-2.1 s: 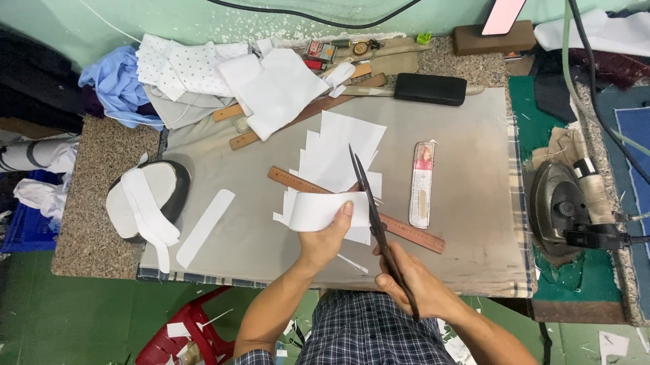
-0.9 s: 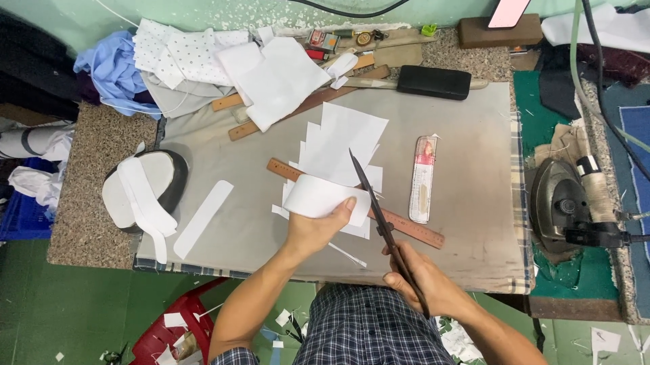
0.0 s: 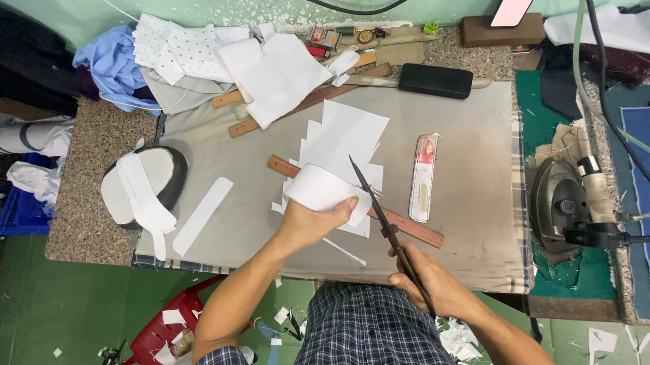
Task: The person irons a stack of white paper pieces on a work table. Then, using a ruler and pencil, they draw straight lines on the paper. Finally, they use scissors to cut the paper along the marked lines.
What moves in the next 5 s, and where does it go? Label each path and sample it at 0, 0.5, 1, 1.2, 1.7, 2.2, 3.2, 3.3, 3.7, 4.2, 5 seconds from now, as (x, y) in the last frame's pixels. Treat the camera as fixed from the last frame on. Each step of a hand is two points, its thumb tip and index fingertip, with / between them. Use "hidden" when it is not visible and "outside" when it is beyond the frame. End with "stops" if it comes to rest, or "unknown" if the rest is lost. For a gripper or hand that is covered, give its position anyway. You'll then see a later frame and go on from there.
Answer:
large black tailor's scissors: (388, 231) (388, 232) (389, 234) (388, 235) (388, 235) (388, 235) (405, 207) (414, 198) (420, 183) (380, 232) (372, 238)
white paper strip with rounded corners: (325, 190) (325, 186) (324, 186) (325, 186) (325, 188) (324, 186) (334, 210) (345, 223) (344, 222) (308, 184) (304, 181)
left hand: (353, 202)/(349, 187) (352, 203)/(346, 192) (351, 204)/(344, 199) (352, 203)/(348, 185) (352, 204)/(346, 194) (351, 206)/(345, 191) (365, 215)/(369, 202) (374, 219)/(382, 198) (369, 220)/(379, 215) (339, 179)/(339, 164) (331, 171)/(337, 159)
right hand: (390, 277)/(388, 260) (391, 276)/(391, 263) (393, 277)/(392, 263) (391, 284)/(388, 268) (392, 282)/(388, 266) (393, 280)/(392, 265) (389, 262)/(394, 229) (381, 244)/(393, 220) (377, 230)/(395, 207) (379, 279)/(369, 260) (372, 279)/(370, 274)

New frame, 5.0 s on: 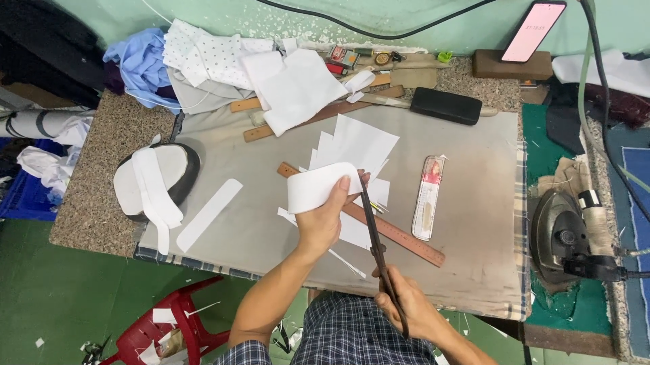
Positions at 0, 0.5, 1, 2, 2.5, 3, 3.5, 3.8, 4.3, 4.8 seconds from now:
large black tailor's scissors: (377, 249) (378, 248) (379, 250) (438, 213) (396, 229) (389, 243) stops
white paper strip with rounded corners: (320, 186) (319, 186) (320, 188) (383, 223) (374, 211) (370, 204) (368, 204) (367, 203) (367, 197) (373, 200)
left hand: (347, 179)/(353, 168) (347, 179)/(354, 169) (349, 182)/(356, 172) (396, 228)/(392, 239) (374, 195)/(378, 194) (367, 190)/(356, 214) (367, 194)/(356, 216) (366, 193)/(358, 215) (367, 192)/(365, 207) (372, 199)/(359, 224)
right hand: (373, 289)/(371, 285) (376, 288)/(374, 284) (375, 294)/(377, 291) (394, 247)/(412, 239) (391, 284)/(382, 254) (382, 291)/(381, 286) (384, 290)/(381, 281) (381, 286)/(380, 284) (382, 283)/(384, 278) (383, 298)/(374, 263)

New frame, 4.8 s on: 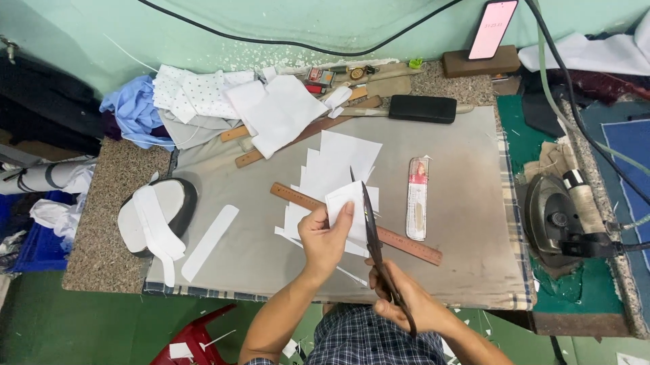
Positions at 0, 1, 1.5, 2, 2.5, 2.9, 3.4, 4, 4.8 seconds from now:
white paper strip with rounded corners: (350, 207) (349, 211) (349, 211) (346, 211) (346, 212) (347, 214) (346, 216) (347, 218) (341, 220)
left hand: (349, 207)/(340, 231) (355, 215)/(349, 233) (353, 214)/(341, 238) (352, 214)/(336, 239) (351, 215)/(331, 238) (352, 216)/(329, 239) (352, 218)/(328, 240) (352, 218)/(321, 238) (348, 219)/(310, 231)
right hand: (373, 301)/(364, 268) (368, 293)/(366, 278) (369, 292)/(371, 283) (371, 291)/(373, 280) (374, 290)/(374, 281) (378, 293)/(378, 281) (381, 294)/(380, 282) (383, 294)/(384, 284) (385, 294)/(387, 283)

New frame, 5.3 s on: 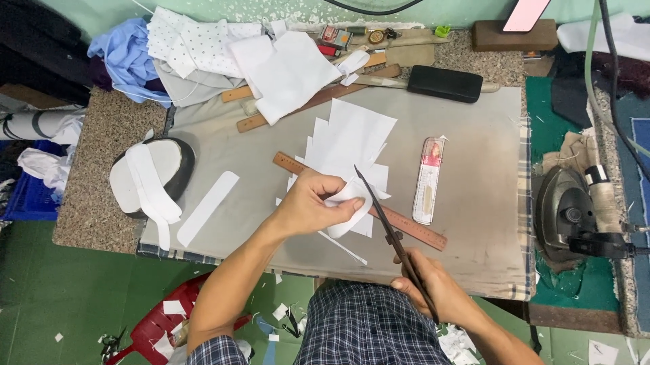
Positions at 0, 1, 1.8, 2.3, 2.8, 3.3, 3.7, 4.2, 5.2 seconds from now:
large black tailor's scissors: (393, 238) (392, 241) (392, 245) (419, 199) (421, 196) (380, 217) (372, 228) (349, 224) (363, 212)
white paper strip with rounded corners: (351, 201) (343, 206) (341, 208) (375, 230) (374, 233) (334, 229) (250, 214) (259, 216) (272, 202)
left hand: (360, 202)/(319, 207) (354, 205)/(316, 203) (353, 209)/(311, 200) (374, 201)/(376, 211) (362, 205)/(366, 208) (300, 189)/(307, 197) (252, 233)/(239, 226) (274, 240)/(261, 222) (261, 219)/(244, 204)
right hand: (392, 282)/(394, 270) (391, 284)/(395, 274) (393, 288)/(400, 282) (387, 248)/(403, 231) (390, 249)/(407, 227) (374, 264)/(383, 248) (371, 264)/(380, 251) (339, 251)/(358, 245) (358, 239)/(369, 224)

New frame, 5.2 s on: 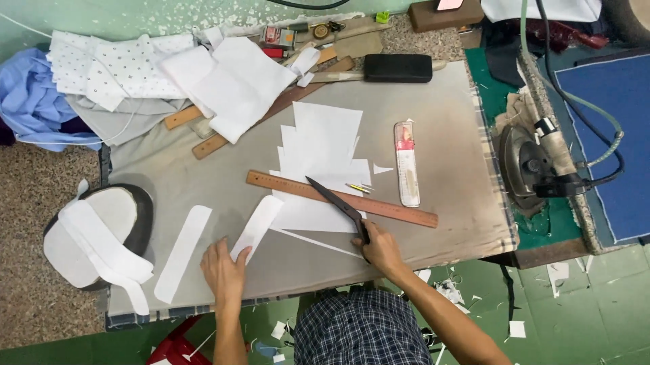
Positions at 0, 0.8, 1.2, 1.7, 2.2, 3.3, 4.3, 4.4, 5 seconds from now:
large black tailor's scissors: (350, 212) (352, 209) (352, 209) (352, 209) (362, 208) (317, 211) (287, 231) stops
white paper strip with rounded corners: (257, 227) (237, 228) (230, 218) (231, 248) (180, 236) (181, 209) (206, 199) stops
left hand: (249, 248)/(226, 238) (237, 257)/(227, 239) (230, 232)/(235, 241) (216, 259)/(244, 225) (206, 214)/(218, 219) (199, 189)/(207, 171) (225, 183)/(220, 172) stops
right hand: (355, 240)/(361, 222) (300, 256)/(297, 241) (247, 256)/(260, 236) (254, 247)/(262, 217) (389, 218)/(383, 201) (325, 263)/(312, 241) (296, 283)/(286, 259) stops

